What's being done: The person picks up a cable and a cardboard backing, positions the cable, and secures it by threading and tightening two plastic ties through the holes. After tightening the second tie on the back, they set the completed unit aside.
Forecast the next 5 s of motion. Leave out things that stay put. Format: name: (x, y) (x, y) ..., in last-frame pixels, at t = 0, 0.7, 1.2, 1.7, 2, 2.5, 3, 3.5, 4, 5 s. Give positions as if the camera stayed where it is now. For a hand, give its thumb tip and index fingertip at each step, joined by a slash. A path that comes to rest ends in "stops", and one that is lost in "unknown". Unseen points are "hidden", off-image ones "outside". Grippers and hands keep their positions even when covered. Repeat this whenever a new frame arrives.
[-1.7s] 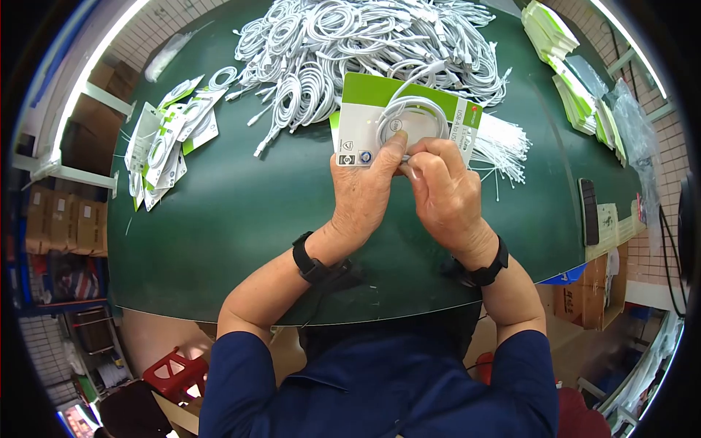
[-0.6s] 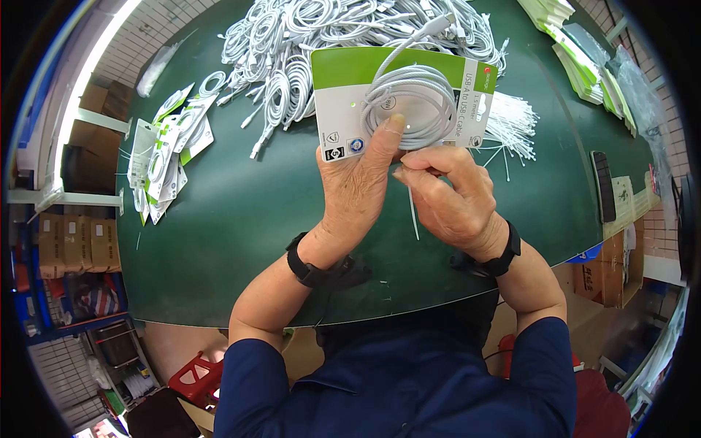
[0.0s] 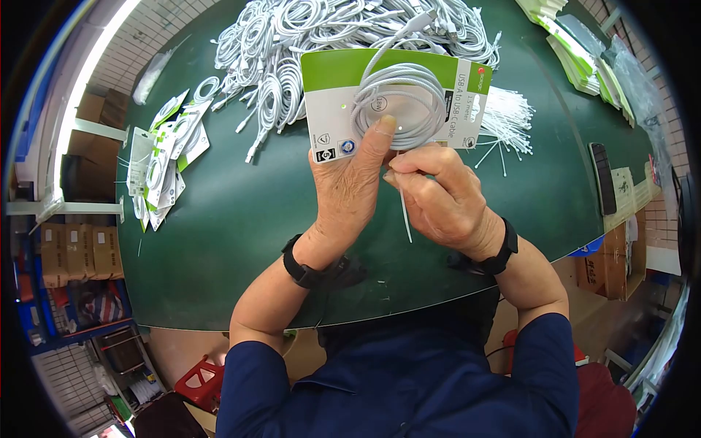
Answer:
green and white cardboard backing: (394, 103) (404, 109) (401, 110) (400, 106) (394, 100) (394, 99) (396, 103) (397, 106) (401, 111) (426, 121)
coiled white USB cable: (400, 105) (409, 112) (404, 115) (405, 113) (400, 109) (400, 108) (402, 112) (405, 113) (408, 116) (432, 133)
white plastic tie: (404, 207) (427, 146) (416, 106) (403, 153) (403, 166) (407, 168) (410, 162) (404, 160) (405, 158) (423, 179)
left hand: (387, 118)/(374, 93) (396, 126)/(389, 106) (397, 127)/(392, 106) (395, 127)/(398, 117) (389, 124)/(387, 109) (390, 128)/(374, 95) (393, 130)/(391, 110) (397, 132)/(397, 118) (396, 135)/(397, 117) (412, 140)/(415, 113)
right hand: (398, 181)/(403, 176) (415, 145)/(432, 143) (421, 132)/(412, 116) (422, 154)/(403, 138) (418, 175)/(407, 168) (416, 166)/(411, 165) (422, 145)/(417, 144) (415, 150)/(411, 143) (417, 151)/(412, 138) (467, 127)/(427, 116)

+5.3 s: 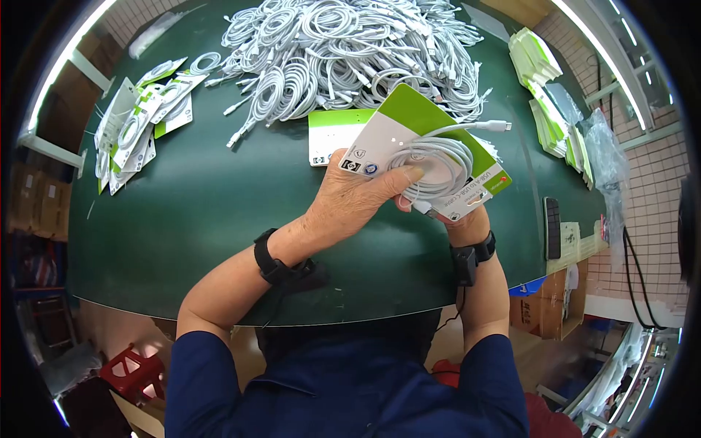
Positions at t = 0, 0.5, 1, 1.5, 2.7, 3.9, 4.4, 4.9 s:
green and white cardboard backing: (425, 153) (422, 156) (424, 159) (418, 160) (417, 177) (388, 139) (388, 181) (391, 184)
coiled white USB cable: (432, 168) (428, 167) (428, 172) (422, 169) (418, 188) (386, 139) (370, 181) (377, 183)
white plastic tie: (416, 195) (414, 194) (404, 194) (392, 190) hidden (373, 162) hidden hidden
left hand: (418, 172)/(423, 156) (416, 171)/(420, 159) (412, 172)/(417, 151) (405, 174)/(406, 140) (412, 205)/(413, 170) (354, 140)/(342, 117) (358, 179)/(369, 132) (358, 182)/(379, 154)
right hand: (457, 169)/(417, 149) (458, 142)/(404, 142) (451, 178)/(421, 166) (428, 189)/(418, 173) (404, 158)/(407, 157) (431, 143)/(429, 124) (406, 168)/(403, 151) (392, 174)/(398, 160)

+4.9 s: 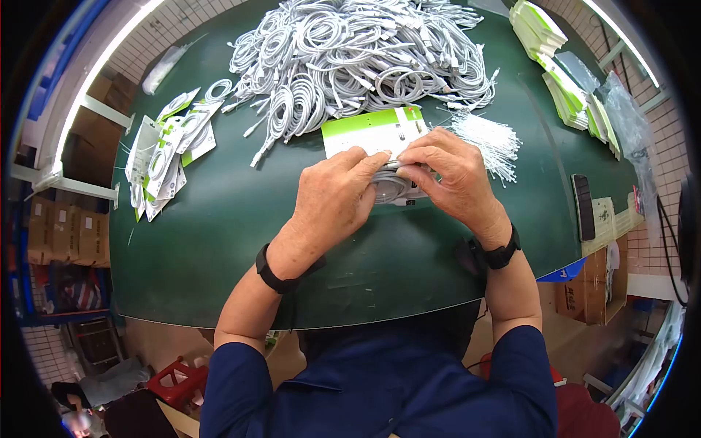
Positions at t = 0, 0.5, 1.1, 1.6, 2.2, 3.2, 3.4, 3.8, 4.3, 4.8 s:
green and white cardboard backing: (403, 184) (392, 183) (394, 182) (389, 171) (386, 171) (384, 172) (401, 185) (420, 204) stops
coiled white USB cable: (390, 184) (390, 185) (392, 186) (380, 181) (382, 179) (381, 180) (395, 194) (412, 212) stops
white plastic tie: hidden hidden hidden hidden hidden hidden (388, 173) (405, 187) stops
left hand: (372, 185)/(388, 156) (371, 187)/(378, 174) (372, 185)/(374, 179) (363, 175)/(365, 170) (365, 178)/(365, 173) (366, 177)/(364, 175) (378, 192)/(378, 188) (393, 209)/(397, 205) stops
right hand: (403, 173)/(406, 159) (403, 176)/(407, 165) (402, 178)/(406, 164) (417, 157)/(433, 141) (385, 182)/(400, 177) (417, 166)/(429, 164) (461, 134)/(466, 134) (444, 151)/(450, 145) (460, 146)/(458, 144) (460, 134)/(459, 132)

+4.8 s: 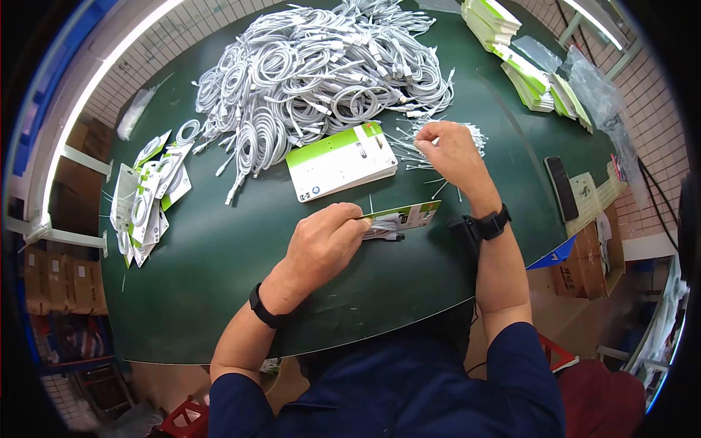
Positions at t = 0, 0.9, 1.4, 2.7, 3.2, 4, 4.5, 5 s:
green and white cardboard backing: (387, 220) (385, 225) (386, 224) (382, 227) (381, 230) (369, 239) stops
coiled white USB cable: (380, 229) (379, 232) (380, 232) (381, 234) (378, 238) (366, 237) stops
white plastic tie: (432, 142) (377, 201) (375, 199) (378, 235) (385, 231) (359, 202) (350, 194) (352, 195)
left hand: (361, 229)/(364, 223) (358, 236)/(362, 227) (361, 232)/(361, 228) (361, 236)/(363, 232) (360, 234)/(363, 233) (348, 227)/(353, 216) stops
right hand: (420, 142)/(420, 140) (371, 175)/(376, 180) (368, 180)/(373, 184) (369, 203)/(364, 208) (372, 213)/(362, 210) (361, 211)/(363, 203) (355, 201)/(357, 197) (354, 197)/(356, 193)

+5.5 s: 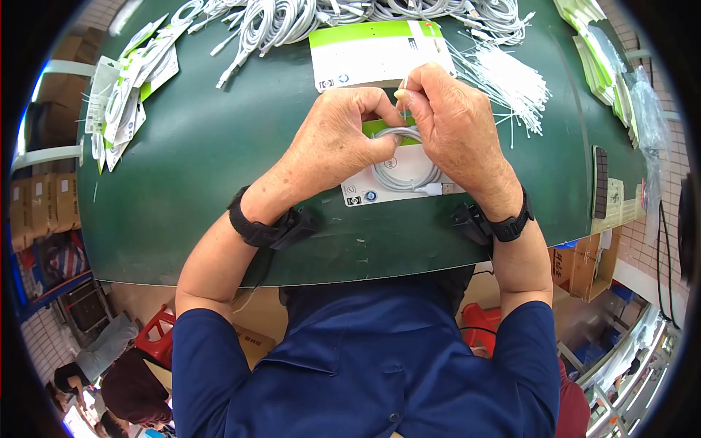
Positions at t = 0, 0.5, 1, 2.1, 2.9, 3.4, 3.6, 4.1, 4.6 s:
green and white cardboard backing: (404, 161) (405, 163) (404, 164) (398, 151) (397, 148) (402, 155) stops
coiled white USB cable: (405, 160) (404, 160) (404, 161) (400, 147) (397, 145) (400, 153) stops
white plastic tie: (403, 93) (404, 96) (405, 95) (424, 117) (423, 131) (426, 138) (425, 135) (417, 89) (409, 93)
left hand: (383, 139)/(392, 130) (385, 139)/(390, 130) (390, 139)/(392, 130) (379, 123)/(383, 113) (374, 122)/(392, 108) (376, 132)/(391, 119) (375, 132)/(390, 117) (382, 131)/(391, 109) (387, 135)/(391, 109)
right hand: (403, 98)/(411, 91) (406, 101)/(404, 89) (405, 103)/(403, 97) (416, 114)/(394, 98) (428, 126)/(413, 110) (420, 119)/(411, 100) (423, 119)/(412, 103) (407, 106)/(415, 101) (407, 103)/(418, 102)

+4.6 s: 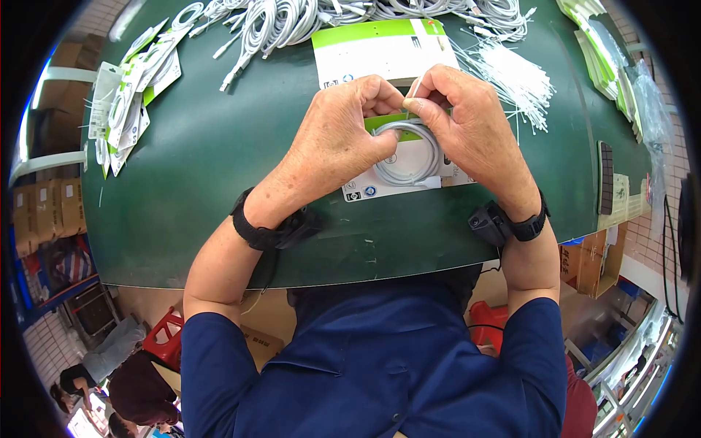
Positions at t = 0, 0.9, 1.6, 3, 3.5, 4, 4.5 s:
green and white cardboard backing: (405, 155) (405, 155) (400, 142) (390, 136) stops
coiled white USB cable: (405, 153) (404, 153) (396, 140) (387, 135) stops
white plastic tie: (411, 178) (409, 179) (404, 168) stops
white plastic tie: (414, 92) (411, 93) (394, 115) (409, 106) (406, 107) stops
left hand: (393, 134)/(397, 108) (388, 135)/(392, 112) (377, 118)/(393, 103) (362, 112)/(386, 91) stops
right hand: (413, 102)/(424, 101) (406, 109)/(417, 102) (418, 124)/(395, 110) (414, 129)/(421, 132) (413, 129)/(415, 131) (412, 129)/(411, 128) (411, 128)/(407, 124)

